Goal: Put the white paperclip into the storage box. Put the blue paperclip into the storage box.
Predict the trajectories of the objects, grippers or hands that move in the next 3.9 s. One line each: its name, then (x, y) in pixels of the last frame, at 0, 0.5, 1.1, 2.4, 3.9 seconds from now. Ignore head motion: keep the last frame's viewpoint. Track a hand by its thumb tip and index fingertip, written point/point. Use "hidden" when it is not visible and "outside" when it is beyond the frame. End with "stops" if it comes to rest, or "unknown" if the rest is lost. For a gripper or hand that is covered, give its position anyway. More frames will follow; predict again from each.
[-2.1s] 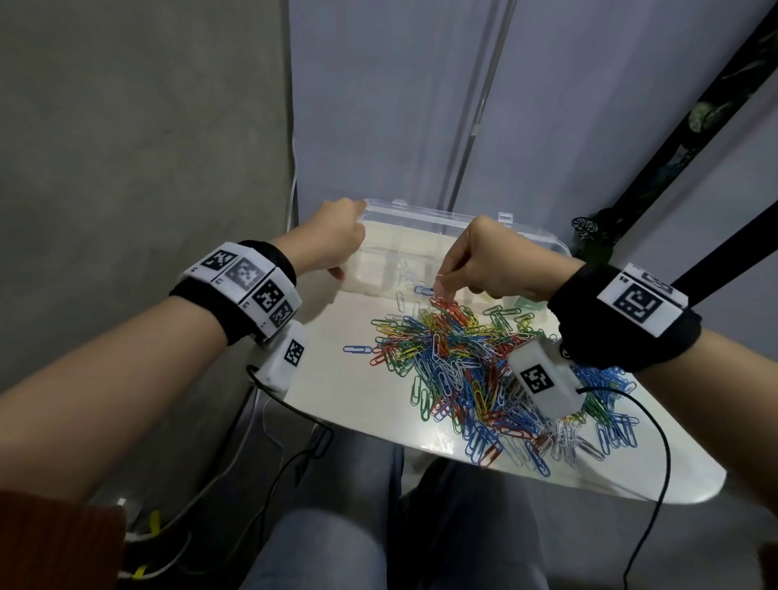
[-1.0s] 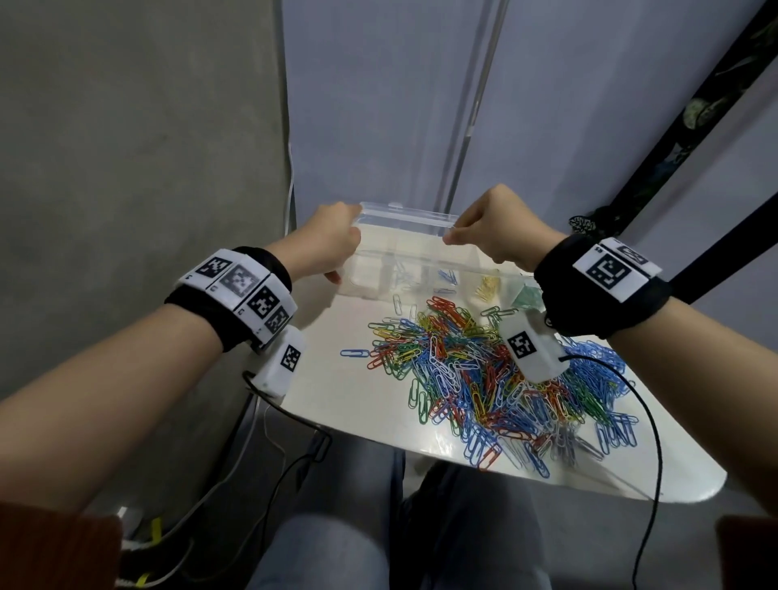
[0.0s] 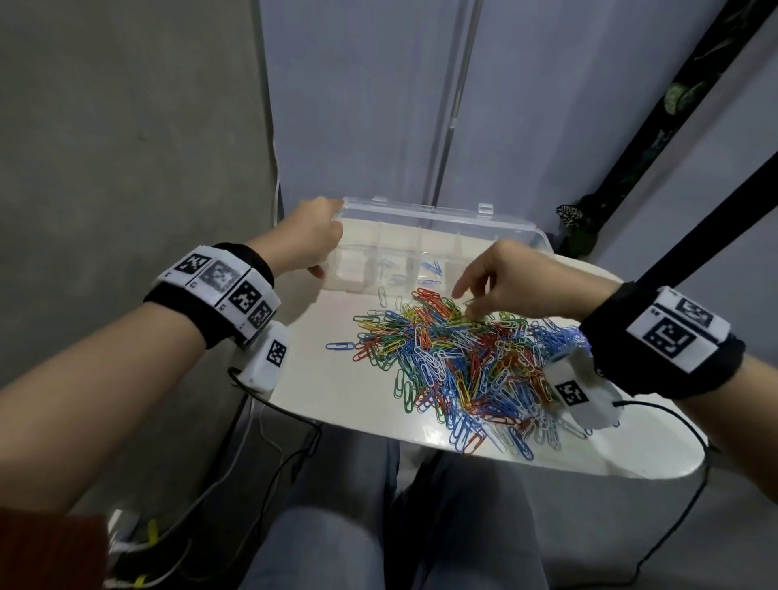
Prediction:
right hand: (460, 312)/(452, 298) (445, 241)/(436, 236) (426, 287)/(438, 275) (451, 257)/(444, 243) (584, 345)/(580, 310)

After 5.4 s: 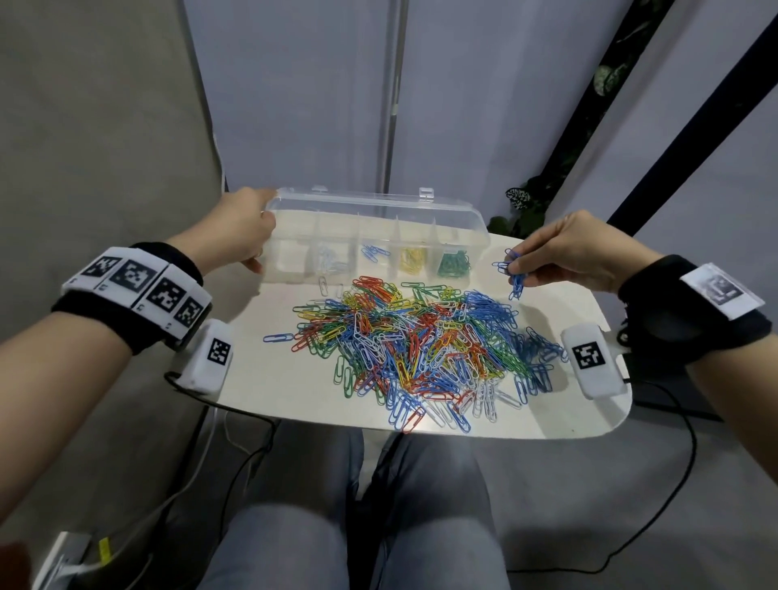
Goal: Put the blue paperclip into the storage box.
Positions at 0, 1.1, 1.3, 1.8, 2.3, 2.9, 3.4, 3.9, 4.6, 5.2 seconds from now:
bunch of blue paperclips: (511, 271) (376, 245) (374, 258) (374, 258) (374, 258) (374, 258) (374, 258) hidden hidden hidden
bunch of blue paperclips: hidden hidden hidden (487, 305) (484, 307) (501, 281) (425, 225) (372, 246) hidden hidden
left hand: (262, 212)/(277, 191) (259, 209)/(276, 187) (259, 210)/(276, 187) (260, 211)/(275, 189) (262, 211)/(275, 189) (265, 211)/(276, 188) (263, 209)/(276, 187) (260, 207)/(274, 186) (402, 203)/(402, 180) (482, 318)/(493, 291)
right hand: (510, 272)/(509, 263) (376, 232)/(376, 226) (376, 227)/(376, 218) (499, 311)/(493, 287) (482, 311)/(479, 302) (504, 287)/(502, 287) (428, 233)/(429, 233) (379, 230)/(387, 225) (559, 331)/(558, 316) (529, 327)/(520, 299)

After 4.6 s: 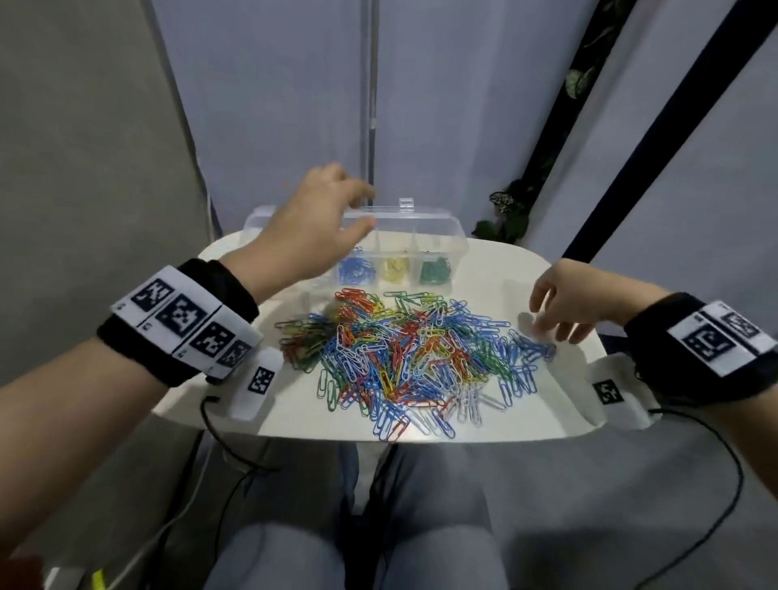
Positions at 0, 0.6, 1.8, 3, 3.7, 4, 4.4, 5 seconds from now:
bunch of blue paperclips: hidden hidden hidden (432, 294) (372, 227) (354, 266) hidden hidden
left hand: (376, 214)/(376, 192) (465, 322)/(475, 295) (471, 307)/(478, 293) (422, 283)/(418, 266) (258, 225)/(234, 203) (250, 231)/(246, 232) (242, 236)/(252, 257) (236, 236)/(256, 245)
right hand: (542, 331)/(541, 316) (512, 329)/(501, 302) (508, 351)/(491, 317) (433, 301)/(428, 298) (378, 231)/(381, 230) (369, 233)/(377, 223) (479, 322)/(464, 292) (471, 320)/(461, 316)

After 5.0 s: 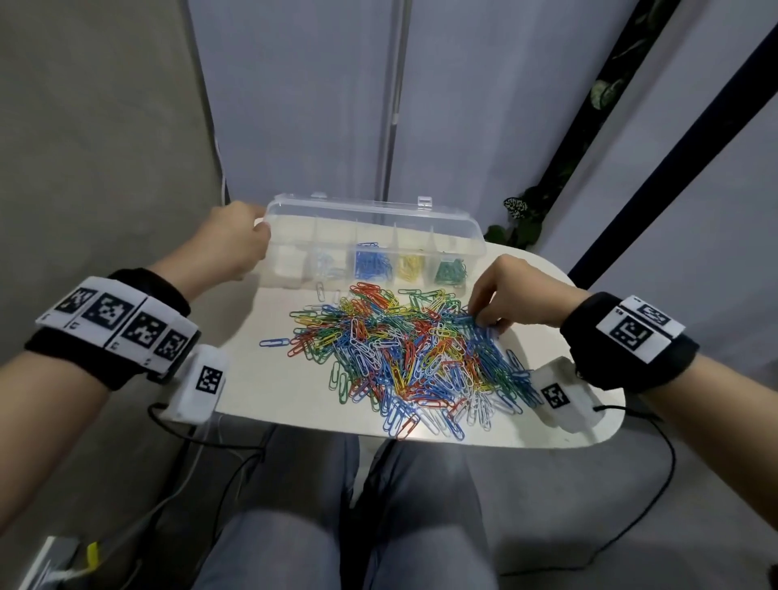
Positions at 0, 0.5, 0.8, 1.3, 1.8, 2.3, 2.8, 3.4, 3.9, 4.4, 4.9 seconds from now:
clear plastic storage box: (373, 243) (373, 243) (373, 243) (373, 243) (373, 243) (373, 243) (419, 256) (421, 263) (423, 262) (423, 262) (418, 258)
bunch of blue paperclips: (479, 324) (474, 302) (447, 312) (439, 283) (371, 257) hidden hidden hidden hidden hidden hidden
left hand: (257, 222)/(274, 233) (258, 222)/(273, 235) (258, 221)/(271, 234) (258, 221)/(269, 231) (259, 219)/(270, 230) (276, 212)/(263, 195) (425, 306)/(429, 257) (423, 409)/(441, 353) (444, 430)/(446, 364) (453, 349)/(430, 302) (319, 226)/(300, 204)
right hand: (483, 324)/(474, 319) (465, 301)/(464, 295) (452, 309)/(450, 307) (438, 285)/(436, 282) (388, 232)/(387, 220) (452, 240)/(454, 230) (485, 286)/(481, 270) (503, 292)/(499, 284) (522, 408)/(519, 368) (486, 338)/(487, 312) (436, 360)/(418, 319)

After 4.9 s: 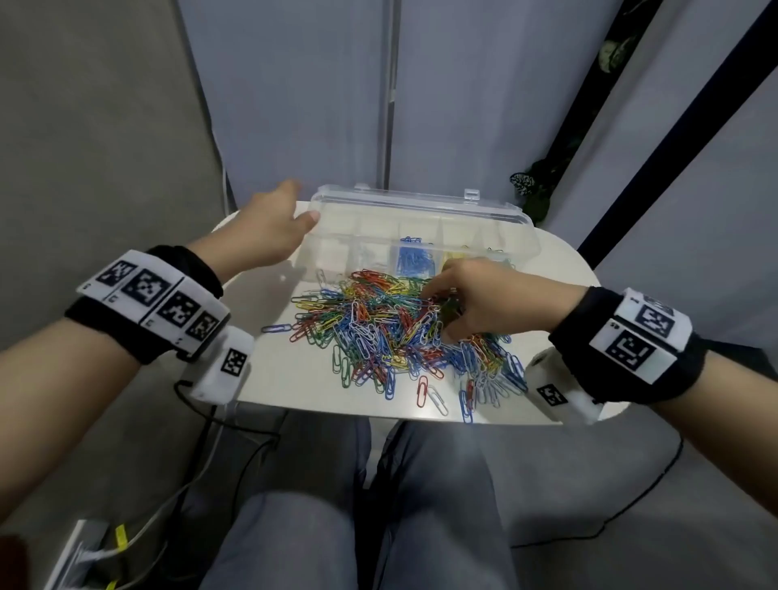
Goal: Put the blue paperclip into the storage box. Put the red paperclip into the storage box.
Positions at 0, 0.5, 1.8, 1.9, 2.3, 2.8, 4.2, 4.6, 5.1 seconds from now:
clear plastic storage box: (418, 237) (414, 234) (388, 219) stops
red paperclip: hidden hidden (335, 211) (315, 243) stops
red paperclip: hidden hidden hidden hidden hidden hidden (384, 289) (388, 290) (399, 261)
left hand: (316, 209)/(296, 188) (318, 208)/(315, 185) stops
right hand: (439, 339)/(420, 299) (394, 324)/(378, 303) (354, 205)/(356, 200) (345, 206)/(347, 198) (369, 249)/(351, 252) (373, 267)/(364, 266) (385, 288)/(379, 280) (386, 292)/(385, 291) (388, 259)/(397, 262)

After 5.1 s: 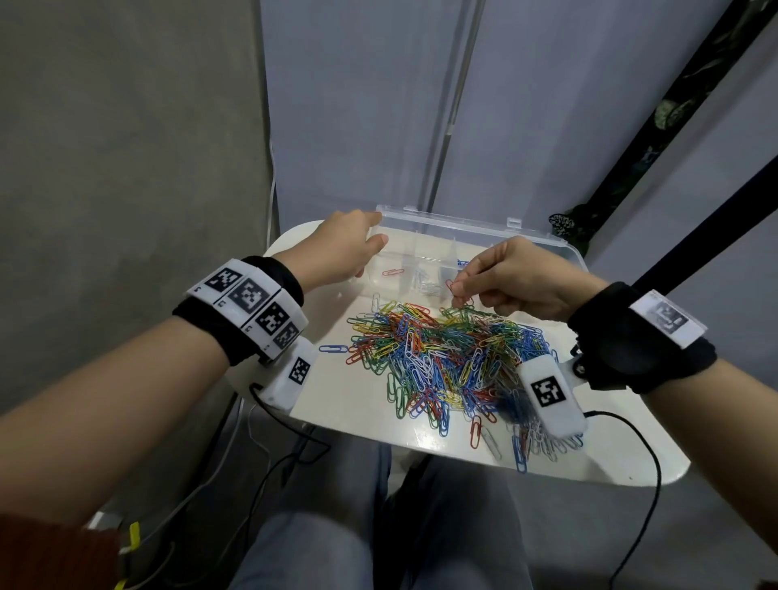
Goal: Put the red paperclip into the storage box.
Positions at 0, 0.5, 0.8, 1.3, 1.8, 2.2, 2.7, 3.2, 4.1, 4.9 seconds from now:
red paperclip: (458, 296) (403, 242) (377, 276) stops
small bunch of red paperclips: hidden hidden hidden hidden (429, 324) (439, 290) (398, 245) (386, 271) stops
red and blue paperclips: hidden hidden hidden hidden hidden hidden hidden hidden (409, 349) (431, 296)
right hand: (452, 294)/(459, 298) (401, 238)/(406, 236) (409, 265)/(415, 259) (414, 310)/(426, 316) (428, 327)/(429, 323) (440, 295)/(441, 303) (401, 241)/(408, 244) (412, 312)/(394, 308) (415, 352)/(407, 348) (435, 300)/(437, 300)

